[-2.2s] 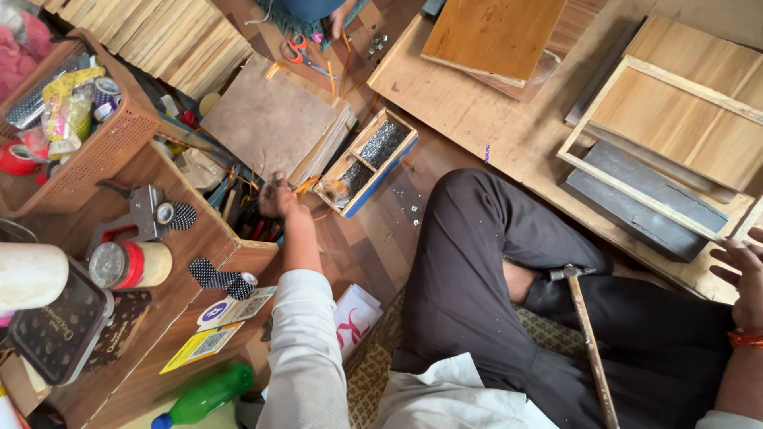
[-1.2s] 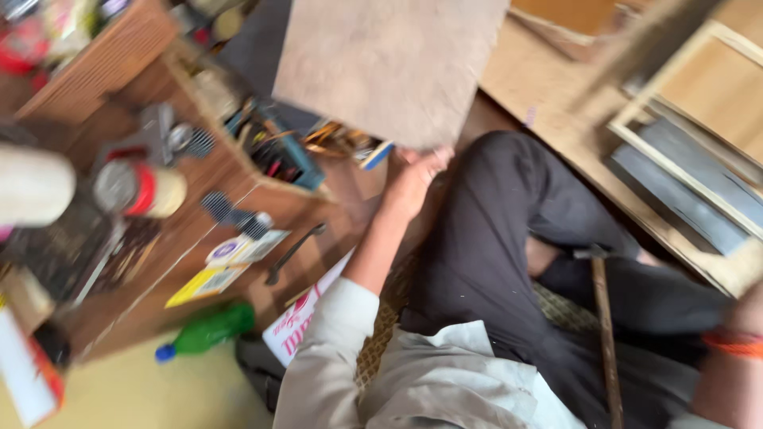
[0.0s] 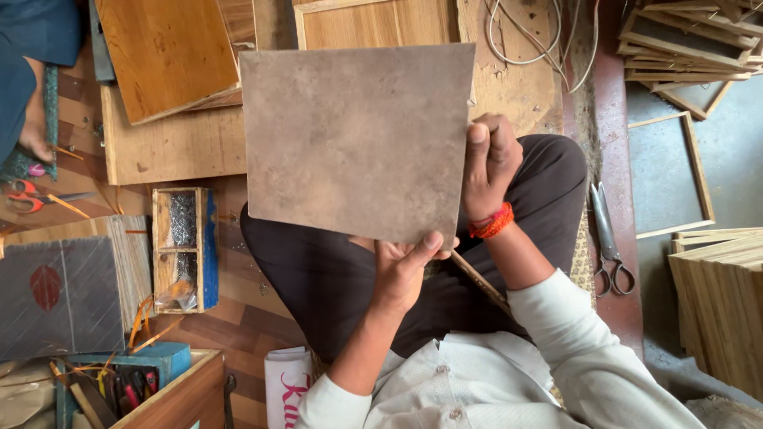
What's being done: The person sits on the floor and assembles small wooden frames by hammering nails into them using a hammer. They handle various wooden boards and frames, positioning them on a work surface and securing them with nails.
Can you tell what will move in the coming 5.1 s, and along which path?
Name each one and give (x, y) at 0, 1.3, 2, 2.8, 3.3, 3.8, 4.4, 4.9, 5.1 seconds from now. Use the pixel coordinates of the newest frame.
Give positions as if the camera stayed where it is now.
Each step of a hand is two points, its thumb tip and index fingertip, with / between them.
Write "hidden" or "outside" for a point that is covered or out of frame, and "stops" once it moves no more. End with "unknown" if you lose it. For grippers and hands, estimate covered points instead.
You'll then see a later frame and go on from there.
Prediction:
grey-brown plywood sheet: (355, 143) (387, 79) (373, 71) (381, 75) (373, 75) (359, 84) (362, 82) (361, 81) (365, 87)
left hand: (437, 234)/(434, 214) (292, 145)/(280, 125) (294, 133)/(287, 112) (326, 140)/(301, 115) (313, 141)/(293, 124) (306, 137)/(283, 119) (310, 136)/(287, 119) stops
right hand: (479, 124)/(474, 138) (475, 116)/(486, 85) (465, 132)/(467, 100) (469, 124)/(470, 110) (454, 127)/(458, 112) (443, 126)/(446, 111) (444, 121)/(447, 111) stops

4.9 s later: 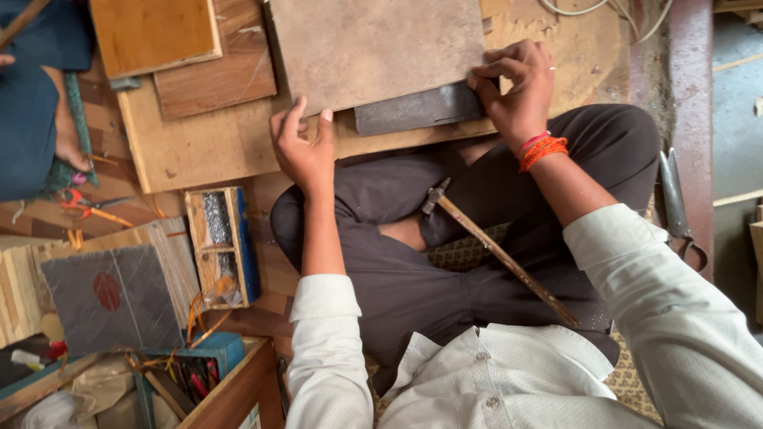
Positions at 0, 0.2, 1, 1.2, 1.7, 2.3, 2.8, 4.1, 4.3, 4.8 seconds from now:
grey-brown plywood sheet: (378, 45) (383, 51) (410, 63) (385, 66) (385, 66) (375, 63) (374, 61) (371, 57) (377, 63) (373, 46)
wooden-handled hammer: (501, 255) (501, 255) (501, 255) (501, 255) (482, 234) (560, 130) (547, 123) (526, 130) (537, 128) (582, 116)
left hand: (329, 114)/(304, 97) (329, 111)/(303, 96) (231, 223)/(229, 219) (229, 228)/(225, 227) (259, 141)/(254, 138) (466, 80)/(459, 69) (469, 78)/(458, 73) (445, 79)/(455, 27) (445, 77)/(454, 23) (463, 69)/(455, 11)
right hand: (474, 79)/(479, 71) (480, 78)/(484, 72) (513, 78)/(509, 69) (501, 99)/(506, 66) (501, 271)/(488, 216) (561, 203)/(581, 160) (551, 189)/(568, 148) (556, 197)/(551, 160) (550, 191)/(553, 155) (574, 194)/(602, 164)

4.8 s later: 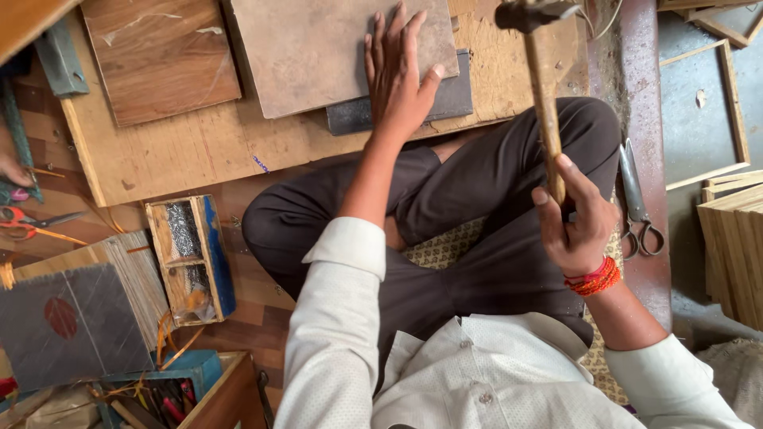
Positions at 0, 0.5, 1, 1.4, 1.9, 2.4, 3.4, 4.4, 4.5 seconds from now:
grey-brown plywood sheet: (340, 48) (346, 50) (386, 55) (387, 64) (387, 64) (387, 64) (410, 69) stops
wooden-handled hammer: (546, 113) (529, 126) (528, 122) (526, 113) (523, 129) (443, 132) (424, 138) (417, 142) (418, 131)
left hand: (430, 69)/(420, 12) (302, 95)/(283, 72) (345, 99)/(330, 79) (190, 178)/(187, 174) (199, 240)/(196, 234) (196, 239)/(195, 235) (351, 95)/(341, 93) (332, 96)/(319, 66) (332, 96)/(316, 66)
right hand: (542, 188)/(566, 159) (528, 189)/(545, 153) (525, 185)/(541, 151) (525, 186)/(539, 152) (523, 188)/(536, 154) (462, 186)/(459, 151) (449, 187)/(439, 158) (447, 185)/(433, 161) (445, 181)/(437, 158)

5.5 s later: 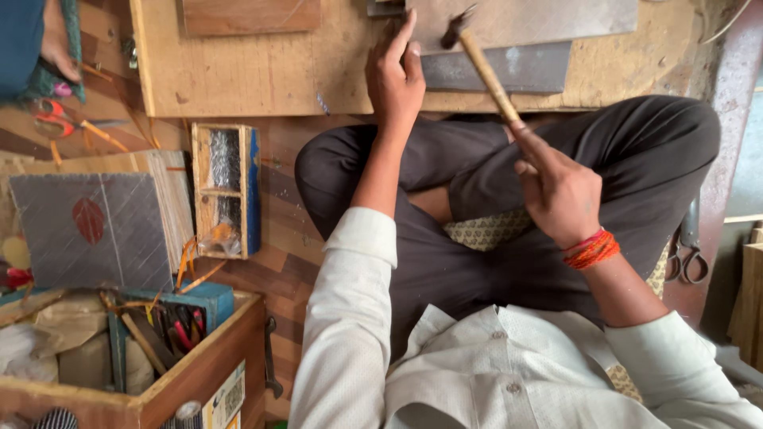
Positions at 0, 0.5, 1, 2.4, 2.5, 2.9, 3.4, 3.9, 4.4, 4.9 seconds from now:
grey-brown plywood sheet: (522, 19) (475, 20) (464, 16) (453, 15) (451, 18) (452, 11) (464, 12) (468, 11) outside outside
wooden-handled hammer: (507, 110) (578, 108) (611, 106) (579, 115) (578, 114) (580, 87) (554, 116) (555, 144) (527, 239) (527, 239)
left hand: (413, 46)/(411, 11) (379, 64)/(364, 27) (230, 178)/(228, 166) (492, 35)/(484, 31) (489, 38)/(481, 36) (481, 41)/(477, 30) (465, 42)/outside (472, 39)/outside (401, 60)/(376, 31) (365, 44)/(363, 46)
right hand: (521, 165)/(519, 124) (569, 179)/(592, 141) (585, 175)/(617, 140) (585, 179)/(601, 145) (586, 176)/(597, 142) (586, 157)/(599, 119) (573, 161)/(574, 130) (561, 209)/(573, 166) (582, 220)/(583, 192) (582, 75)/(583, 42)

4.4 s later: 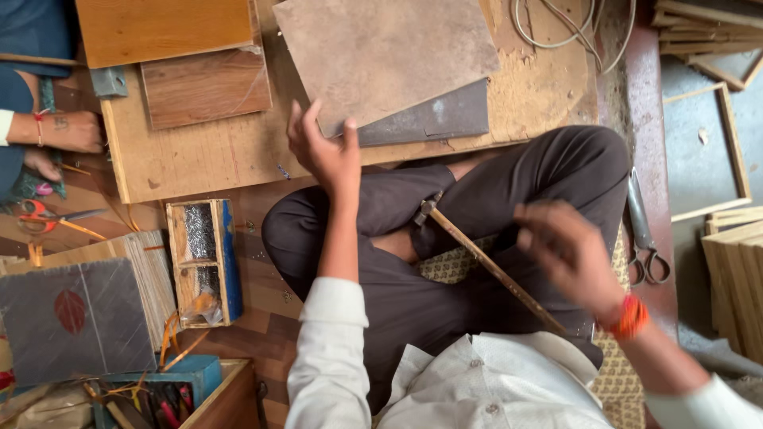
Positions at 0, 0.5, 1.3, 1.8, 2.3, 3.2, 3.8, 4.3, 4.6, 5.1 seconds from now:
grey-brown plywood sheet: (384, 54) (406, 58) (387, 85) (386, 92) (385, 91) (376, 89) (370, 96) (370, 95) (368, 90) (368, 97)
wooden-handled hammer: (489, 265) (489, 265) (489, 265) (489, 265) (489, 265) (477, 256) (509, 154) (505, 139) (502, 144) (510, 148)
left hand: (347, 124)/(319, 105) (313, 115)/(313, 115) (345, 130)/(323, 109) (208, 233)/(209, 230) (206, 244)/(204, 242) (422, 83)/(416, 78) (442, 102)/(435, 97) (445, 101)/(436, 97) (441, 106)/(434, 95) (437, 111)/(422, 57)
right hand: (526, 243)/(521, 218) (503, 116)/(500, 89) (451, 138)/(450, 109) (456, 116)/(455, 103) (458, 113)/(454, 102) (484, 281)/(474, 224) (519, 195)/(524, 152) (519, 189)/(523, 150) (517, 193)/(519, 155) (524, 187)/(518, 150)

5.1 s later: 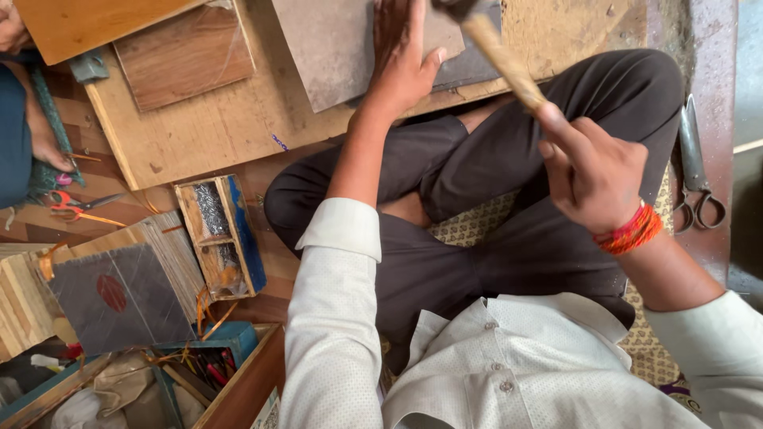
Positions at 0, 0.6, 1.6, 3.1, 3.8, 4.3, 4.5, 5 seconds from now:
grey-brown plywood sheet: (360, 42) (363, 42) (366, 39) (364, 31) (364, 31) outside (336, 15) (386, 179)
thin rectangular wooden frame: hidden hidden hidden hidden hidden hidden (339, 50) (392, 172)
wooden-handled hammer: (527, 93) (535, 83) (499, 230) stops
small nail: hidden hidden hidden (357, 203) (488, 177) (511, 179) (537, 187) (615, 146)
left hand: (443, 47)/outside (447, 45)/outside (444, 61)/(454, 25) (346, 214)/(341, 214) (366, 125)/(346, 120) (328, 55)/(321, 54) (281, 62)/(277, 58) (330, 181)/(309, 164)
right hand: (544, 138)/(536, 96) (549, 138)/(547, 98) (514, 259)/(504, 223) (439, 221)/(433, 198) (495, 179)/(496, 174) (519, 183)/(536, 166) (542, 187)/(570, 185) (623, 153)/(637, 148)

